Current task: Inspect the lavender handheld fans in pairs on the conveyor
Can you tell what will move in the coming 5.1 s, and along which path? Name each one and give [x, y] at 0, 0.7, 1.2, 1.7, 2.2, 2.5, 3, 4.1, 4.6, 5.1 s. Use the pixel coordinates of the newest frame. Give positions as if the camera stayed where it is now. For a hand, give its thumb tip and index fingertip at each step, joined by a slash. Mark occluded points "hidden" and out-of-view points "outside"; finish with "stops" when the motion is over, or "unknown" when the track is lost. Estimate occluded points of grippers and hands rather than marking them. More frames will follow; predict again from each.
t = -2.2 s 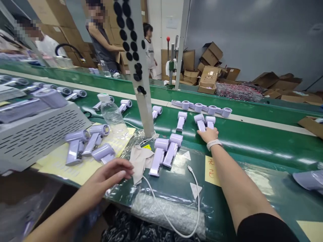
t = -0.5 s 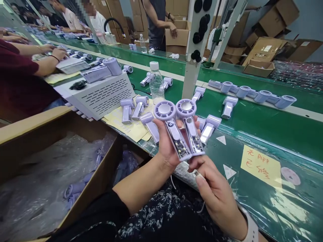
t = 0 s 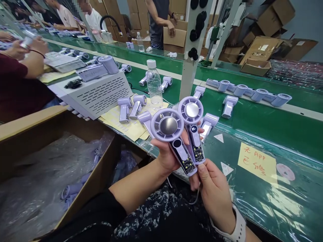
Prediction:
lavender handheld fan: [174, 138] [181, 127] [197, 133] [204, 141] [203, 143] [199, 142] [197, 139] [199, 142] [206, 150] [210, 152]
lavender handheld fan: [193, 126] [247, 145] [258, 157] [241, 155] [241, 158] [238, 160] [232, 154] [300, 167] outside outside
white charging cable: [192, 202] [212, 196] stops
left hand: [153, 139]/[185, 146] [176, 127]/[187, 127] [206, 150]/[201, 135] [211, 160]/[209, 150] [212, 159]/[207, 149] [207, 152]/[204, 146] [205, 148]/[200, 144] [209, 150]/[201, 144] [210, 147]/[199, 147] [214, 155]/[209, 147]
right hand: [198, 161]/[194, 178] [234, 156]/[231, 146] [247, 172]/[239, 161] [235, 169]/[228, 157] [235, 169]/[226, 161] [235, 165]/[225, 162] [231, 159]/[221, 156] [278, 171]/[259, 167] unknown

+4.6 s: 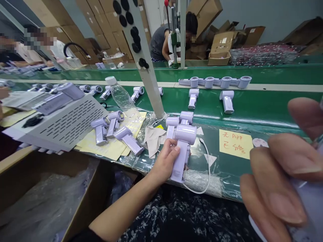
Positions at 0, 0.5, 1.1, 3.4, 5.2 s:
lavender handheld fan: [182, 149] [182, 151] [183, 155] [140, 144] [177, 166]
lavender handheld fan: [267, 150] [304, 161] [216, 154] hidden hidden
lavender handheld fan: [193, 98] [193, 98] [193, 98] [193, 98] [202, 124]
lavender handheld fan: [227, 101] [227, 101] [227, 101] [227, 101] [215, 129]
left hand: [182, 146]/[177, 148] [182, 154]/[183, 146] [181, 168]/[194, 154] [148, 136]/[143, 110] [173, 169]/[175, 147]

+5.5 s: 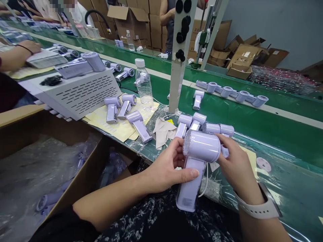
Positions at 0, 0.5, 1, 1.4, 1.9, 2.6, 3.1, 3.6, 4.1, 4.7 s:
lavender handheld fan: [196, 165] [130, 169] [152, 147] [168, 149] [153, 152] [184, 158] [307, 170] hidden hidden hidden
lavender handheld fan: [183, 125] [183, 125] [183, 125] [183, 125] [183, 125] [183, 125] [181, 125] [154, 122] [167, 127] [158, 126]
lavender handheld fan: [198, 99] [198, 99] [198, 99] [198, 99] [198, 99] [198, 99] [198, 99] [191, 108] [180, 123] [169, 122]
white wiping cloth: [164, 131] [159, 133] [144, 143] [164, 144] [175, 122] [168, 124] stops
white charging cable: [203, 193] [203, 193] [203, 193] [203, 193] [203, 193] [203, 193] [203, 193] [203, 193] [203, 193] [182, 202]
left hand: [201, 172]/[189, 150] [135, 161]/[136, 155] [154, 144]/[153, 134] [174, 162]/[158, 133] [157, 153]/[152, 136] [181, 142]/[185, 134] [186, 137]/[187, 127] [169, 135]/[161, 123] [158, 120]/[174, 129] [138, 116]/[166, 131]
right hand: [211, 144]/[210, 135] [160, 121]/[163, 123] [163, 132]/[160, 130] [170, 135]/[163, 127] [172, 101]/[168, 101] [183, 150]/[187, 133] [287, 155]/[292, 144] unknown

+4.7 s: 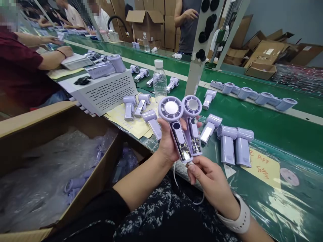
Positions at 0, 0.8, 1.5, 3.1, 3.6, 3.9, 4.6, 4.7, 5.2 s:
lavender handheld fan: [175, 126] [167, 129] [166, 125] [186, 127] [216, 145] [211, 146] [210, 146] [209, 144] [206, 147]
lavender handheld fan: [193, 122] [190, 123] [186, 123] [237, 150] [247, 159] [231, 154] [232, 158] [231, 155] [228, 157]
white charging cable: [196, 203] [192, 200] [190, 197] [210, 193] [210, 193] hidden hidden hidden hidden
left hand: [160, 115]/[184, 130] [151, 124]/[180, 137] [152, 117]/[178, 133] [183, 135]/[188, 127] [211, 165]/[211, 148] [209, 164]/[207, 150] [209, 165]/[205, 153] [209, 162]/[204, 153] [204, 163]/[201, 153]
right hand: [189, 163]/[190, 174] [195, 158]/[194, 177] [184, 163]/[187, 181] [214, 164]/[214, 152] [234, 173]/[227, 162] [223, 167]/[216, 154] [225, 170]/[215, 159] [223, 169]/[218, 157] [223, 164]/[213, 162]

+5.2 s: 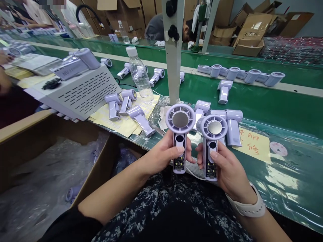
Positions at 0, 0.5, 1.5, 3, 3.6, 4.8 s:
lavender handheld fan: [180, 134] [181, 133] [180, 131] [192, 139] [197, 142] [142, 163]
lavender handheld fan: [212, 141] [210, 140] [215, 143] [223, 151] [223, 148] hidden
left hand: [186, 151]/[186, 142] [189, 143]/[185, 137] [190, 147]/[184, 133] [189, 135]/[196, 138] [197, 150]/[193, 139] [152, 103]/[155, 92]
right hand: [209, 149]/[200, 148] [209, 149]/[201, 146] [212, 149]/[203, 147] [230, 140]/[216, 145] [226, 143]/[219, 134] unknown

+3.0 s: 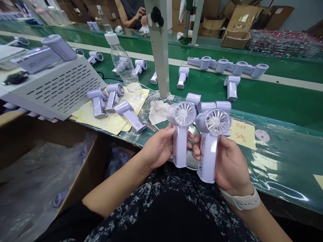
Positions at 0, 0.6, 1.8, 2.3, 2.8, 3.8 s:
lavender handheld fan: [181, 131] [186, 134] [126, 159] [183, 155] [191, 160] [185, 146]
lavender handheld fan: [211, 141] [212, 138] hidden [253, 158] hidden hidden
left hand: [177, 127]/[185, 130] [186, 141]/[183, 131] [131, 93]/[138, 82] [197, 138]/[183, 117] [207, 147]/[194, 121] [137, 108]/[139, 108]
right hand: [218, 130]/[205, 135] [214, 133]/[208, 125] unknown

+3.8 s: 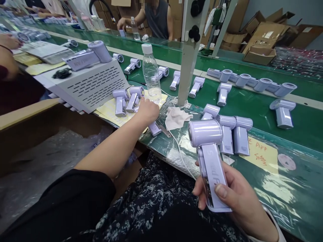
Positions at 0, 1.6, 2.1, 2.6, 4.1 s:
lavender handheld fan: [209, 160] hidden hidden [211, 149] [215, 152]
clear bubble wrap bag: hidden hidden [49, 162] [116, 139] [171, 126]
left hand: [155, 111]/[156, 111] [109, 150]/[109, 146] [94, 156]/[92, 151] [123, 124]/[122, 123] [185, 139]/[186, 142]

